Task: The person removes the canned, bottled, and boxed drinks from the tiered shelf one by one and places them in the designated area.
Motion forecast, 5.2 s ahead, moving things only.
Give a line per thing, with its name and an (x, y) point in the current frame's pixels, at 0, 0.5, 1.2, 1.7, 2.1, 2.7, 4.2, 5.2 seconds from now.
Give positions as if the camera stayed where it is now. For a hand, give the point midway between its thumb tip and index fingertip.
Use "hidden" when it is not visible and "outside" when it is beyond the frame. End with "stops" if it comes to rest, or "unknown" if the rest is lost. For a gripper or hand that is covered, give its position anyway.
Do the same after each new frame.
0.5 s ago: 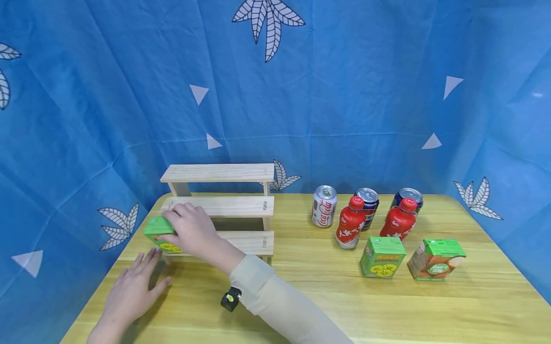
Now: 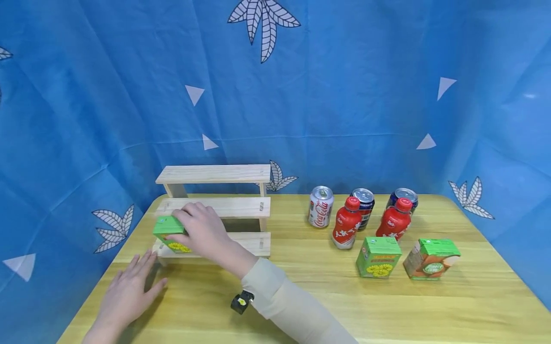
green chrysanthemum tea carton: (176, 234) (193, 232) (220, 229) (241, 229) (259, 229) (283, 232) (311, 252) (320, 253)
right hand: (174, 225) (191, 223) (219, 221) (239, 221) (257, 220) (280, 224) (307, 243) (317, 243)

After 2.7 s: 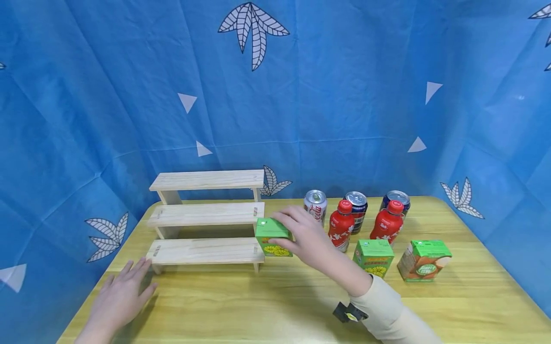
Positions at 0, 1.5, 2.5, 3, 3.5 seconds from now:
green chrysanthemum tea carton: (275, 236) (304, 256) (313, 256) (317, 256) (318, 256)
right hand: (272, 228) (301, 247) (310, 247) (313, 246) (316, 245)

